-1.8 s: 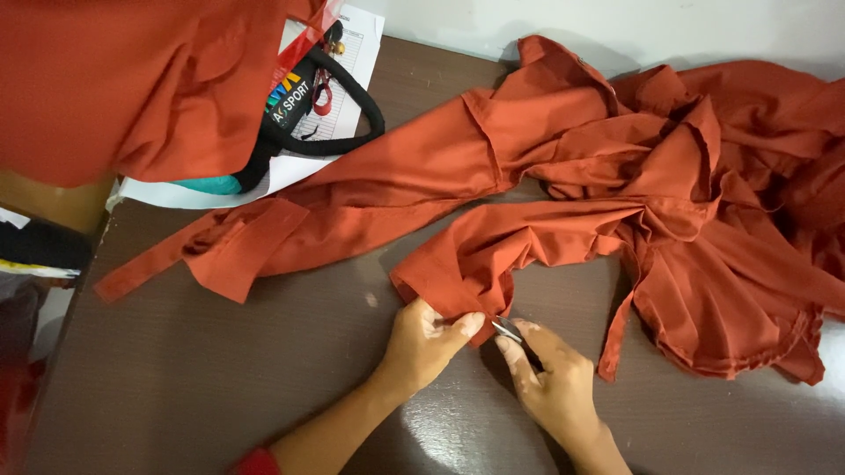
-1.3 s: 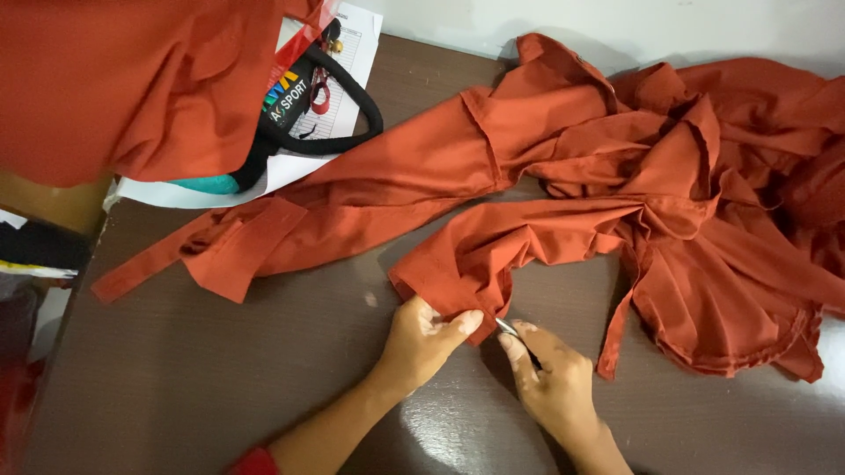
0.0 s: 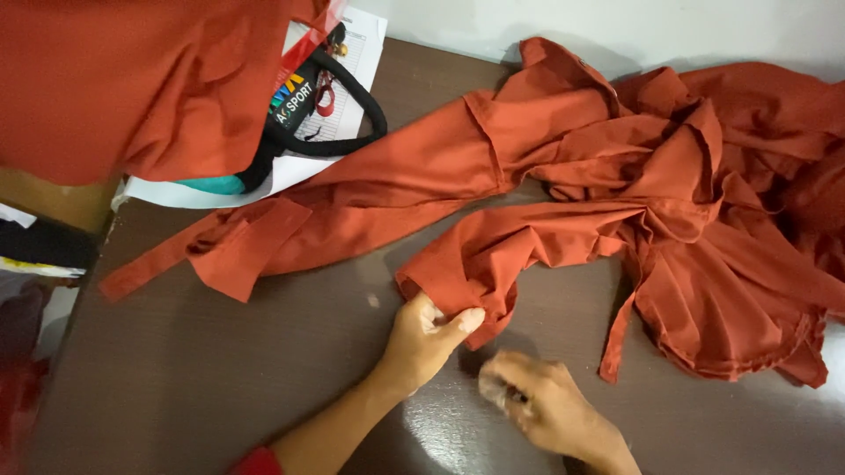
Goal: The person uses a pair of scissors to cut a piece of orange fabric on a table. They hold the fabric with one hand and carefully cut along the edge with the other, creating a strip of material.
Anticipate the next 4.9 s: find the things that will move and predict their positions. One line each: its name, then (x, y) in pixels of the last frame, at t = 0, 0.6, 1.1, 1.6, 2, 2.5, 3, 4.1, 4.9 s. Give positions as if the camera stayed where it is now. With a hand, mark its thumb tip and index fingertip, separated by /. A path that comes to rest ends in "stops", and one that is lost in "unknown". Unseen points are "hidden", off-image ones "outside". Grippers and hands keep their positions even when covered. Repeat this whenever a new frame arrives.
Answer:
small thread snip scissors: (514, 392) (522, 346) (525, 345) (535, 345) (536, 334) (520, 337) (535, 363) (529, 343) (536, 339)
left hand: (477, 314)/(445, 329) (483, 320)/(443, 335) (487, 324)/(447, 342) (483, 324)/(445, 336) (477, 312)/(477, 302) (484, 318)/(456, 332) (485, 327)/(449, 338) (487, 329)/(473, 335) (490, 330)/(476, 339)
right hand: (499, 381)/(493, 391) (504, 355)/(516, 332) (498, 348)/(507, 326) (500, 338)/(523, 360) (537, 341)/(521, 328) (508, 342)/(510, 332) (507, 359)/(513, 374) (513, 346)/(513, 344) (518, 343)/(520, 347)

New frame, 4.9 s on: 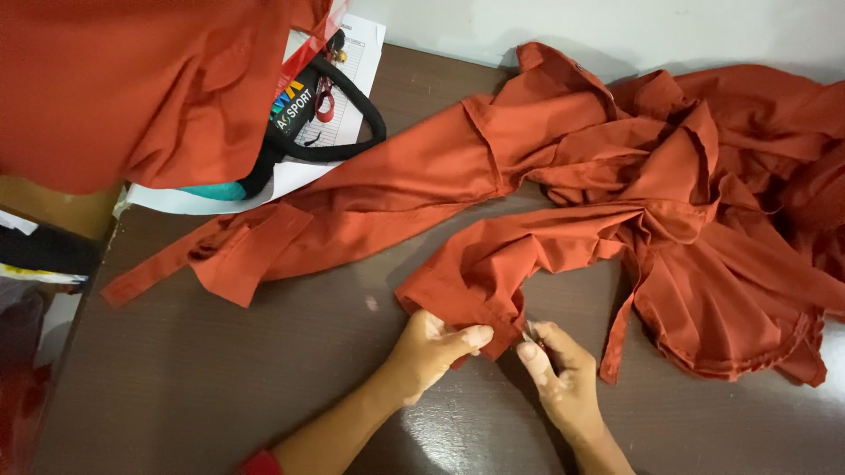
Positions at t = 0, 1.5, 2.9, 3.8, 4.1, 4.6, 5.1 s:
small thread snip scissors: (536, 342) (537, 350) (518, 361) (559, 392) (564, 324) (486, 359) (528, 386)
left hand: (491, 333)/(477, 342) (479, 319)/(449, 342) (484, 323)/(444, 344) (483, 325)/(446, 340) (481, 315)/(467, 335) (469, 309)/(471, 342) (455, 293)/(491, 322)
right hand: (519, 346)/(520, 350) (517, 360)/(519, 349) (487, 366)/(505, 344) (529, 385)/(536, 413) (528, 322)/(531, 340) (492, 365)/(485, 334) (496, 389)/(510, 366)

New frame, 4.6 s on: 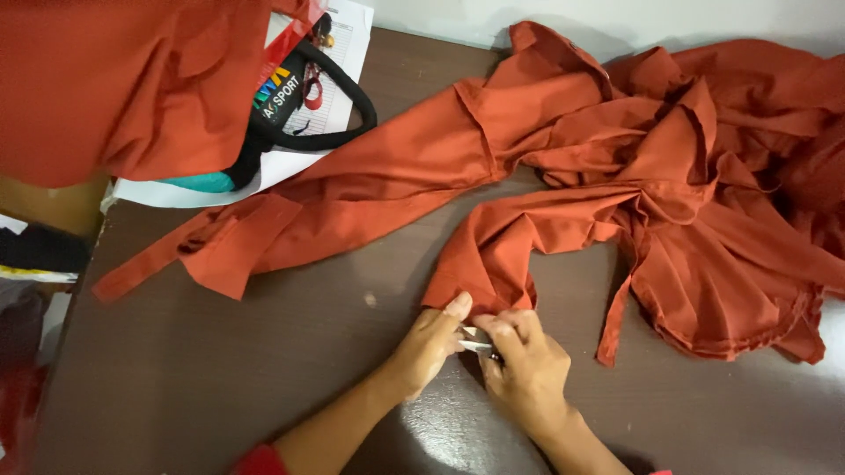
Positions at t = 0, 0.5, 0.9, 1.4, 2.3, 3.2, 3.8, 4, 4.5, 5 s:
orange long-sleeved shirt: (615, 195) (613, 194) (617, 194) (616, 197) (621, 197) (625, 196) (632, 197) stops
small thread snip scissors: (483, 346) (526, 371) (526, 426) (491, 359) (564, 304) (550, 348) (547, 315) (515, 302) (563, 334) (571, 304)
left hand: (465, 296)/(467, 329) (450, 280)/(487, 308) (451, 280)/(484, 306) (471, 302)/(490, 343) (467, 332)/(474, 362) (441, 319)/(474, 329) (457, 313)/(469, 317) (470, 312)/(476, 317) (454, 313)/(467, 314) (452, 315)/(468, 314)
right hand: (489, 352)/(481, 320) (493, 375)/(507, 352) (481, 426)/(518, 429) (494, 345)/(477, 328) (525, 302)/(540, 317) (517, 367)/(511, 381) (513, 313)/(526, 303) (503, 303)/(506, 291) (521, 356)/(543, 366) (534, 309)/(532, 328)

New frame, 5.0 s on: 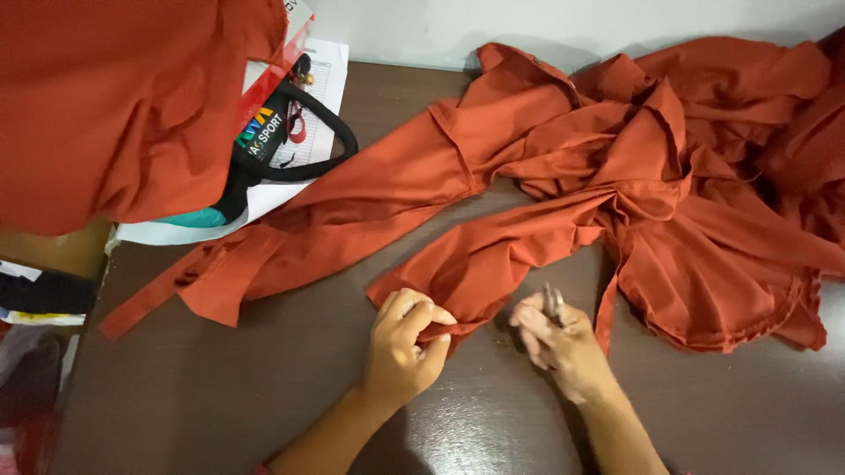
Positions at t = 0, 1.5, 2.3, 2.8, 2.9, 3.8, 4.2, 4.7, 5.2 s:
orange long-sleeved shirt: (597, 197) (599, 196) (601, 199) (586, 203) (585, 203) (577, 204) (577, 199) (569, 196) (569, 197)
small thread snip scissors: (552, 307) (510, 343) (546, 330) (524, 322) (524, 321) (480, 339) (454, 336) (460, 321) (454, 323)
left hand: (433, 327)/(448, 325) (467, 327)/(476, 328) (493, 445)/(492, 436) (390, 366)/(417, 355) (401, 361)/(418, 350) (416, 300)/(422, 303) (414, 306)/(409, 338) (411, 303)/(418, 287) (411, 305)/(419, 291)
right hand: (517, 315)/(517, 334) (500, 355)/(515, 335) (508, 325)/(518, 331) (504, 324)/(509, 339) (505, 323)/(509, 336) (454, 320)/(449, 311) (465, 336)/(441, 320) (450, 331)/(453, 318) (442, 331)/(446, 321)

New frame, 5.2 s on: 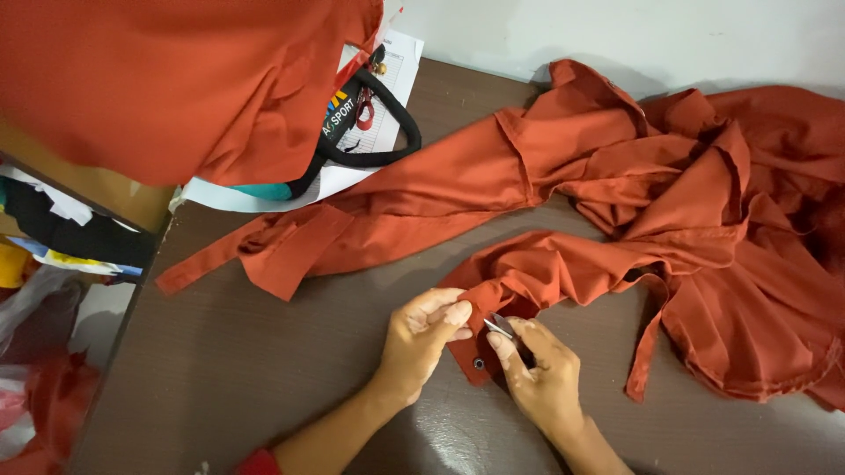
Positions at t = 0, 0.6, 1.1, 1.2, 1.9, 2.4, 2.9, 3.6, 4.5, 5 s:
small thread snip scissors: (506, 331) (502, 331) (522, 334) (529, 348) (546, 351) (529, 391) (517, 336) (542, 359) (513, 337) (509, 337)
left hand: (466, 306)/(471, 294) (473, 314)/(479, 302) (473, 319)/(480, 305) (474, 320)/(481, 306) (482, 329)/(490, 318) (477, 325)/(483, 324) (473, 318)/(481, 317) (485, 338)/(488, 332) (480, 322)/(477, 308) (482, 325)/(480, 311)
right hand: (494, 337)/(497, 327) (491, 336)/(494, 328) (498, 337)/(506, 325) (489, 344)/(509, 329) (505, 337)/(513, 313) (509, 400)/(497, 405) (507, 340)/(517, 338) (504, 347)/(521, 327) (505, 341)/(509, 332) (499, 340)/(499, 329)

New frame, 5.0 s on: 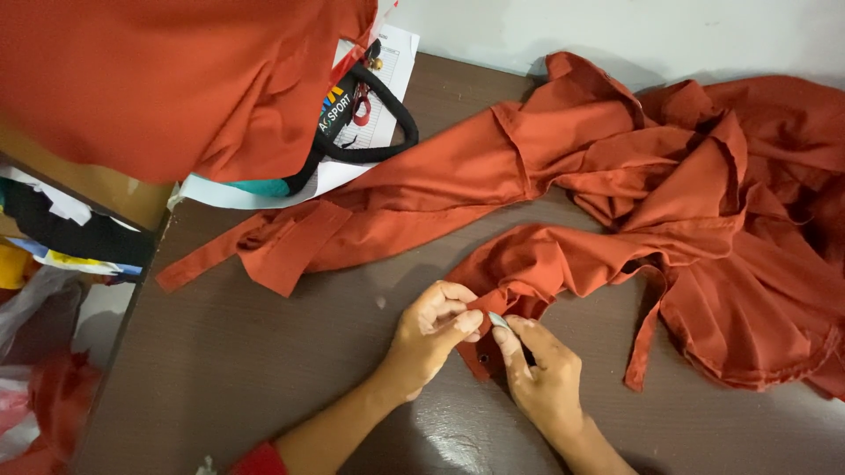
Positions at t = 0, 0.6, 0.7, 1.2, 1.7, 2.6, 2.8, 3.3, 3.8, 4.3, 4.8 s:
orange long-sleeved shirt: (643, 215) (646, 217) (646, 217) (645, 215) (648, 216) (647, 207) (650, 210) (660, 206) (653, 202) stops
small thread snip scissors: (507, 330) (527, 393) (540, 367) (547, 328) (511, 334) (538, 325) (569, 296) (556, 354) (485, 403) (537, 360) (497, 411)
left hand: (481, 318)/(478, 305) (479, 320)/(484, 308) (477, 319)/(483, 307) (485, 328)/(490, 312) (433, 284)/(409, 306) (402, 253)/(444, 240) (391, 254)/(414, 251) (475, 318)/(487, 310) (462, 305)/(462, 293) (473, 313)/(479, 291) (455, 299)/(460, 279)
right hand: (498, 333)/(497, 322) (490, 368)/(503, 400) (504, 356)/(516, 375) (513, 322)/(516, 312) (488, 335)/(517, 287) (516, 325)/(528, 325) (536, 304)/(542, 302) (515, 332)/(526, 312) (496, 391)/(468, 381) (505, 344)/(512, 329) (462, 408)/(485, 411)

